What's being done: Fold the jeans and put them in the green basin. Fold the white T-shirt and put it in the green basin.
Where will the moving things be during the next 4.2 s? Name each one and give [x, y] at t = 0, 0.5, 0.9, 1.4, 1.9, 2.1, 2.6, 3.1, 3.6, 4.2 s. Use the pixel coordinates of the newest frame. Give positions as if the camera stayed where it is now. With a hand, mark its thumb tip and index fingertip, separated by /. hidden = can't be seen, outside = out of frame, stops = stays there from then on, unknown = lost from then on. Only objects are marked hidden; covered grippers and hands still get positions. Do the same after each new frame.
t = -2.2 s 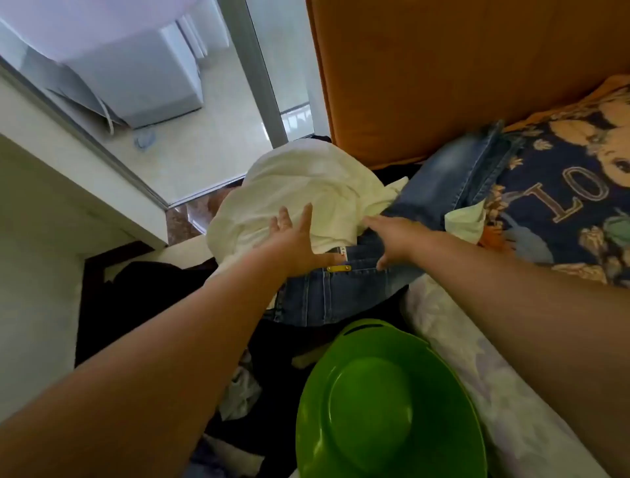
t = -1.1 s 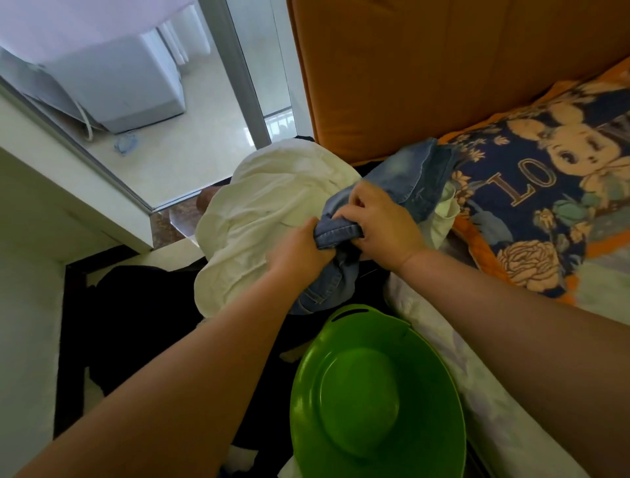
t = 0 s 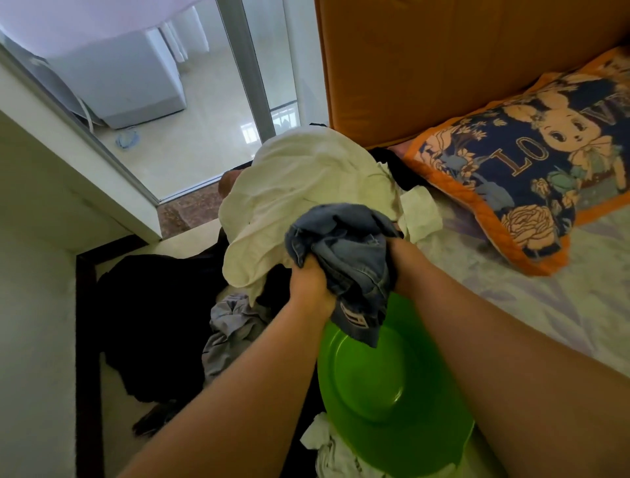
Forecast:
blue jeans: [349, 261] [383, 370] stops
white T-shirt with purple print: [266, 217] [266, 217] [266, 217] [266, 217] [271, 195] [296, 227] [304, 283] [268, 285] [218, 318] [143, 388]
left hand: [318, 241]/[324, 243] [336, 288]/[315, 279] [314, 245]/[312, 234] [296, 227]/[285, 223] [306, 212]/[299, 206] [328, 244]/[323, 234] [295, 254]/[304, 291] [270, 296]/[268, 267] [192, 329]/[179, 332] [96, 345]/[99, 343]
right hand: [364, 246]/[359, 244] [387, 271]/[386, 273] [344, 227]/[340, 227] [340, 234]/[336, 230] [332, 235]/[329, 241] [343, 202]/[341, 227] [332, 273]/[324, 279] [270, 245]/[281, 247] [217, 315]/[222, 313] [87, 372]/[62, 314]

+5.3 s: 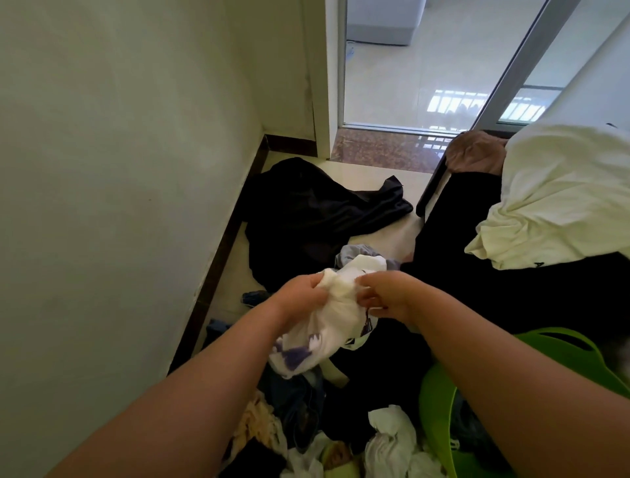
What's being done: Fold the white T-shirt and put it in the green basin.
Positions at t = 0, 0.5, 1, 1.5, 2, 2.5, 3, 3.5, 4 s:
white T-shirt with purple print: [330, 315] [341, 318] [350, 326] [336, 323] [337, 308] [344, 265] [350, 273] [366, 264] [364, 240]
left hand: [330, 297]/[344, 290] [308, 323]/[303, 327] [329, 296]/[325, 297] [343, 248]/[336, 254] [275, 256]/[270, 258] [313, 216]/[313, 199] [308, 225]/[307, 242] [363, 254]/[322, 224] [363, 177]/[368, 182]
right hand: [349, 279]/[352, 286] [363, 283]/[358, 295] [354, 292]/[345, 305] [327, 318]/[324, 284] [399, 254]/[394, 251] [357, 216]/[350, 203] [391, 230]/[392, 231] [352, 215]/[356, 221] [370, 293]/[368, 247]

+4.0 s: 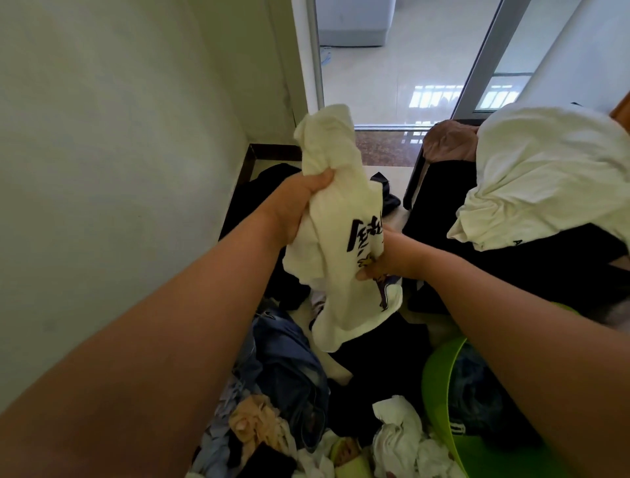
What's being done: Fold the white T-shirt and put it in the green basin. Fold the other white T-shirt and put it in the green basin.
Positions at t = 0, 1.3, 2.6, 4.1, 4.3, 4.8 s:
white T-shirt with purple print: [343, 232] [411, 268] [482, 407] stops
white T-shirt with black lettering: [546, 172] [546, 172] [546, 172] [454, 202] [418, 199] [302, 310]
left hand: [333, 171]/[341, 176] [457, 233]/[443, 239] [570, 261]/[537, 247] [394, 205]/[382, 183] [373, 254]/[336, 243] [266, 266]/[252, 283]
right hand: [354, 282]/[350, 239] [472, 238]/[439, 275] [596, 251]/[582, 247] [489, 198]/[473, 197] [399, 193]/[397, 195] [360, 252]/[362, 252]

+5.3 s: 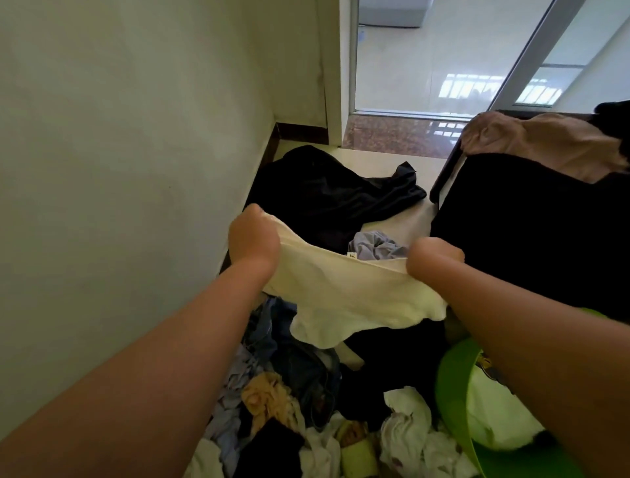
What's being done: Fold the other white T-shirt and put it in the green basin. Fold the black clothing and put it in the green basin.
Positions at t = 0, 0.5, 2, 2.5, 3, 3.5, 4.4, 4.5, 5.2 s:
white T-shirt with black lettering: [345, 296] [345, 284] [355, 269] [361, 269] [358, 237] [351, 267] [420, 269] [435, 274] [509, 395]
left hand: [252, 219]/[259, 220] [256, 252]/[264, 262] [312, 238]/[318, 249] [365, 232]/[338, 211] [355, 174]/[349, 171] [373, 189]/[336, 146] [460, 226]/[464, 231] [480, 234]/[480, 241] [583, 362]/[544, 348]
right hand: [424, 255]/[422, 256] [413, 223]/[400, 227] [409, 232]/[396, 231] [355, 202]/[354, 213] [365, 265]/[354, 236] [362, 254]/[372, 244] [509, 231]/[456, 255] [543, 240]/[476, 252] outside/[627, 402]

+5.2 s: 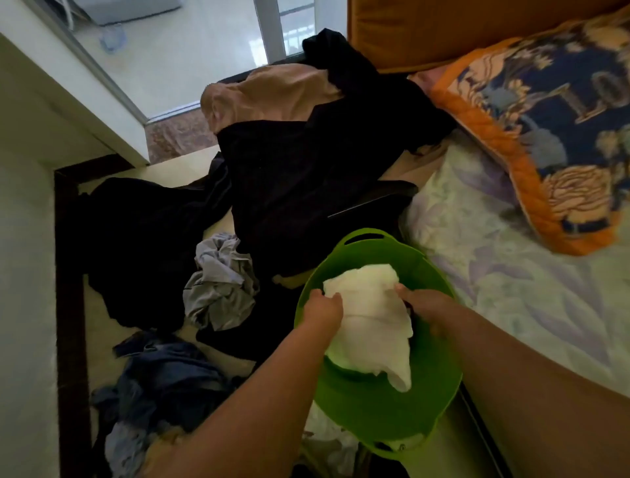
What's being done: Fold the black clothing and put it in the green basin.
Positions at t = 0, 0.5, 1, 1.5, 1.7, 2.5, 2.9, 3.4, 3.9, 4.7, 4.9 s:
white T-shirt with black lettering: [369, 320] [358, 346] stops
black garment: [325, 163] [325, 163] [325, 163] [282, 192] [258, 201] [120, 305] [179, 342] [164, 281] [165, 278] [162, 284] [181, 274]
left hand: [338, 290]/[321, 289] [339, 215]/[318, 210] [314, 199]/[315, 209] [228, 197]/[227, 206] [154, 210]/[174, 193] outside [40, 329]/[48, 329] [56, 339]/[36, 325] [61, 291]/[95, 292] [78, 305]/[83, 288] [80, 331]/[87, 286]
right hand: [386, 277]/[400, 294] [356, 201]/[354, 200] [355, 156]/[343, 151] [259, 212]/[250, 214] [223, 229]/[214, 236] outside/[2, 270] outside [150, 265]/[159, 260] [80, 280]/[84, 280] [127, 273]/[143, 274] [117, 243]/[146, 286]

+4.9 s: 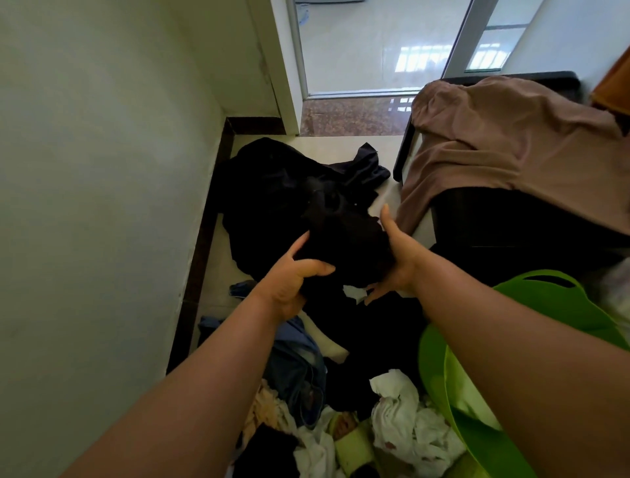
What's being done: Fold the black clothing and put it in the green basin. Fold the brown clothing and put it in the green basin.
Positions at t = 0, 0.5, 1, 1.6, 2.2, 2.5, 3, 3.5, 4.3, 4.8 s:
black garment: [345, 246] [346, 245] [421, 289] [503, 352] [485, 369] stops
brown pants: [517, 143] [517, 143] [517, 143] [517, 143] [517, 143] [517, 143] [494, 195] [464, 243] [308, 275] [310, 266]
left hand: [333, 271]/[328, 233] [305, 280]/[298, 290] [451, 273]/[457, 283] [552, 348]/[525, 332] [578, 269]/[540, 248] [555, 245]/[564, 250] [504, 214]/[494, 225] [458, 235]/[481, 219] [264, 238]/[286, 241] [282, 243]/[291, 236]
right hand: [378, 204]/[353, 250] [365, 239]/[360, 245] [498, 341]/[488, 328] [606, 390]/[594, 374] [597, 248]/[591, 228] [585, 234]/[586, 228] [548, 264]/[527, 269] [513, 187]/[485, 222] [334, 266]/[316, 256] [316, 279]/[303, 217]

